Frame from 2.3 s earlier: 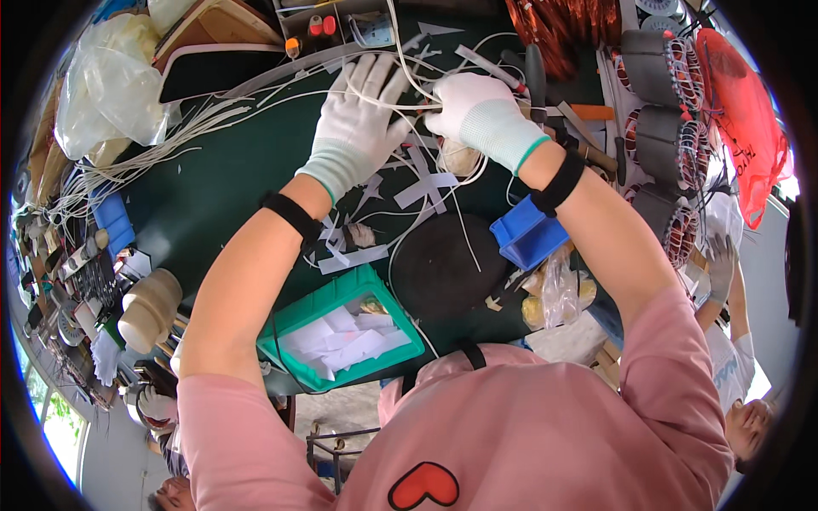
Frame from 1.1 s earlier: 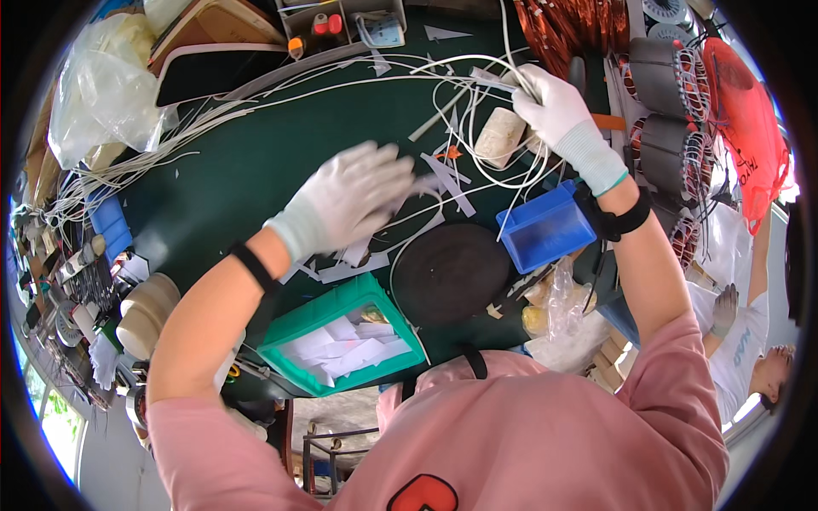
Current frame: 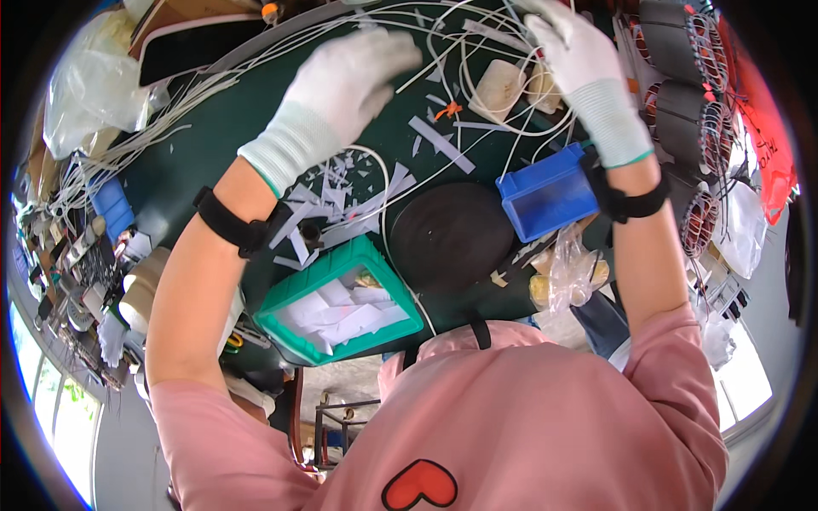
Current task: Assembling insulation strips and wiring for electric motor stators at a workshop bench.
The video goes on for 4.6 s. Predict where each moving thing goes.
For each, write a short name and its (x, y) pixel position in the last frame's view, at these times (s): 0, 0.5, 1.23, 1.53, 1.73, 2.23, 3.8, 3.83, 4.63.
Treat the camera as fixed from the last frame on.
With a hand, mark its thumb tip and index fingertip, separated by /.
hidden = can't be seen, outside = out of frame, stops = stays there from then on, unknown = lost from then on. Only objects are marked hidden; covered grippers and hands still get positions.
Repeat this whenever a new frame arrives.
long white insulation sleeve: (385, 230) (385, 230) (318, 314) (254, 3) outside outside (158, 36) (158, 35) hidden
left hand: (381, 84)/(414, 55) (262, 182)/(252, 179) unknown
right hand: (530, 26)/outside (373, 157)/(368, 123) (382, 327)/(377, 312) (529, 72)/(502, 79) (534, 81)/(533, 50) (468, 59)/(467, 34) outside outside (406, 298)/(415, 271)

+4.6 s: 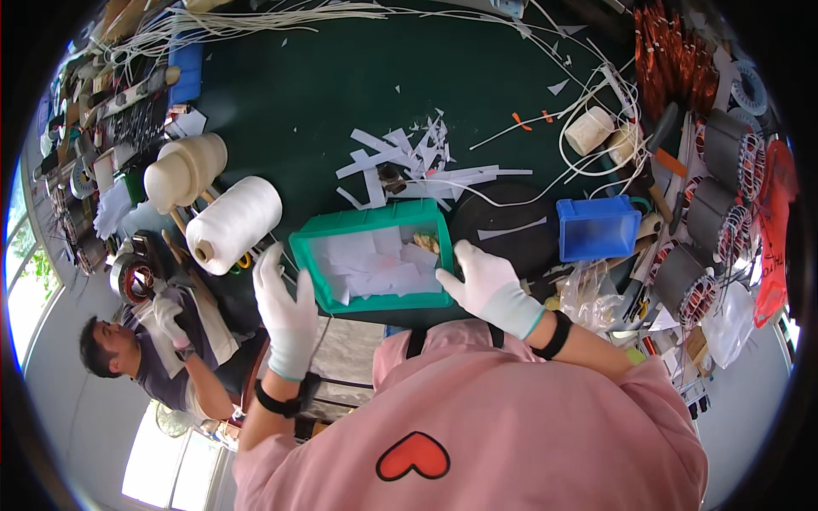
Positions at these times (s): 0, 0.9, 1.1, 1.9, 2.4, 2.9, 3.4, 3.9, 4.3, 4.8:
green plastic bin: (373, 257) (553, 357) (569, 361) (596, 370) (547, 386) (551, 383) (555, 347) (576, 305) (569, 295) (581, 315)
yellowish crumpled scraps: (426, 241) (612, 405) (624, 424) (425, 419) hidden hidden hidden hidden hidden hidden
left hand: (305, 270)/(288, 245) (490, 379)/(505, 369) (599, 404)/(621, 389) (441, 409)/(422, 402) (540, 398)/(558, 386) (532, 415)/(531, 409) (550, 366)/(557, 355) (575, 312)/(578, 304) (568, 301)/(563, 296) (344, 337)/(332, 322)
right hand: (443, 273)/(459, 251) (575, 403)/(572, 393) (585, 400)/(582, 387) (612, 392)/(610, 380) (580, 403)/(577, 387) (582, 402)/(580, 387) (582, 370)/(580, 356) (608, 322)/(617, 311) (577, 303)/(583, 295) (606, 329)/(625, 317)

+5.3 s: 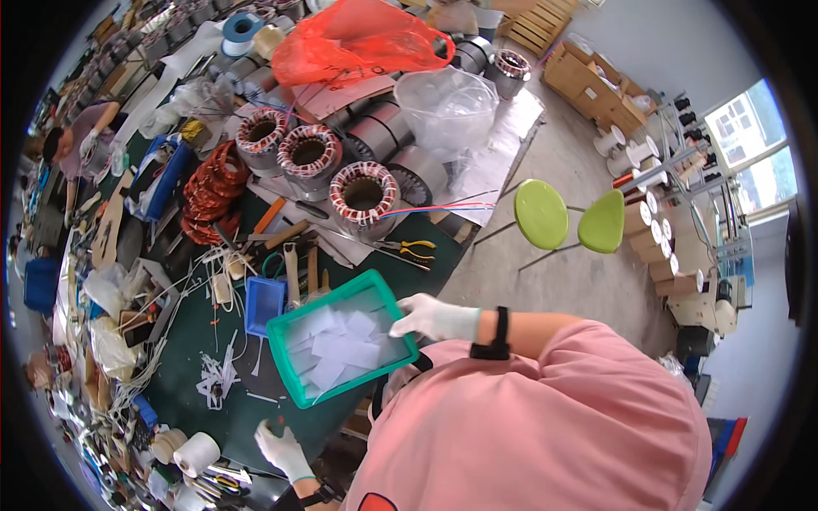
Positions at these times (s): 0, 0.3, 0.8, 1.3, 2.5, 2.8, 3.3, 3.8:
green plastic bin: (343, 339) (483, 233) (563, 141) (564, 92) (525, 139) (545, 113) (519, 75) (518, 80)
clear plastic bag of insulation pieces: (446, 111) (446, 111) (446, 111) (469, 118) (461, 118) (490, 124) (504, 128) (503, 139)
left hand: (280, 426)/(274, 423) (279, 363)/(274, 353) (438, 144)/(433, 127) (499, 167)/(501, 151) (489, 109)/(483, 110) (521, 107)/(521, 115) (491, 77)/(486, 81) (500, 87)/(476, 79)
right hand: (392, 331)/(390, 322) (561, 231)/(542, 221) (600, 169)/(594, 165) (620, 114)/(605, 110) (570, 136)/(562, 140) (580, 104)/(573, 109) (528, 85)/(538, 75) (531, 92)/(540, 80)

